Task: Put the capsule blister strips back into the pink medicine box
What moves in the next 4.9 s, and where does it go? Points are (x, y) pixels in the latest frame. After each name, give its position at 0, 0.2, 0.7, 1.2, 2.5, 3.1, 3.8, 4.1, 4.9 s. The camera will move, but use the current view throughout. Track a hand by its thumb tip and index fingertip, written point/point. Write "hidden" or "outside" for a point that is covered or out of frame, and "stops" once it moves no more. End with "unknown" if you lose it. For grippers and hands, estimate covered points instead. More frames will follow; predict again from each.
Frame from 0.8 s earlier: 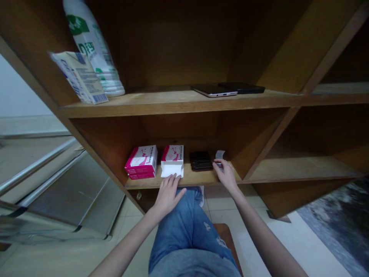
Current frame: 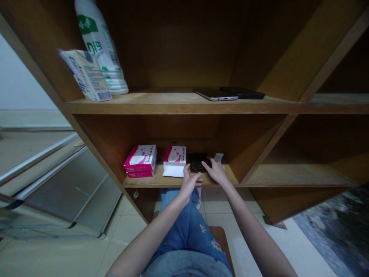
stack of dark blister strips: (198, 162) (199, 163) (199, 171) (189, 171) (187, 179) (185, 179) (181, 184) (183, 184) (185, 185)
folded white paper leaflet: (219, 158) (219, 158) (219, 158) (219, 158) (219, 158) (219, 158) (217, 164) (218, 164) (209, 165)
left hand: (200, 172)/(191, 164) (199, 174)/(191, 166) (184, 179)/(180, 179) (180, 184)/(171, 180) (180, 187)/(169, 172) (180, 182)/(175, 177) (177, 186)/(172, 181) (179, 185)/(173, 181) (182, 187)/(176, 182)
right hand: (203, 162)/(206, 158) (203, 164)/(205, 159) (204, 175)/(210, 169) (191, 177)/(199, 169) (186, 187)/(196, 168) (188, 182)/(190, 173) (216, 162)/(221, 155) (221, 159)/(221, 152) (194, 167)/(192, 167)

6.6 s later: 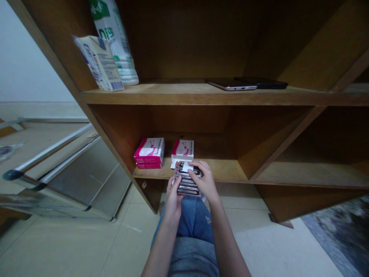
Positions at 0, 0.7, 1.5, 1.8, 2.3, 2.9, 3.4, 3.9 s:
stack of dark blister strips: (188, 179) (186, 184) (186, 165) (184, 169) (184, 170) (183, 169) (184, 169) (185, 166)
pink and white medicine box: (183, 149) (183, 149) (183, 149) (187, 148) stops
folded white paper leaflet: (187, 166) (183, 173) (184, 155) stops
left hand: (182, 176)/(179, 172) (182, 177)/(179, 172) (183, 158)/(181, 156) (183, 163)/(181, 160) (183, 163)/(180, 161) (182, 161)/(182, 163) stops
right hand: (189, 169)/(187, 165) (187, 175)/(185, 170) (196, 162)/(194, 161) (198, 161)/(195, 160) (199, 162)/(195, 158) (199, 163)/(195, 159) (192, 147)/(194, 140) (192, 148)/(194, 141)

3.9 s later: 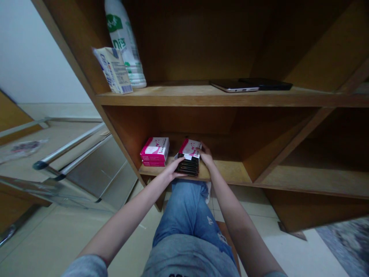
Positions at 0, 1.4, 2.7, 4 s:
left hand: (185, 158)/(187, 160) (194, 174)/(194, 168) (181, 166)/(178, 156) (189, 160)/(186, 155)
right hand: (196, 148)/(199, 141) (197, 148)/(198, 141) (198, 164)/(198, 148) (196, 159)/(196, 151)

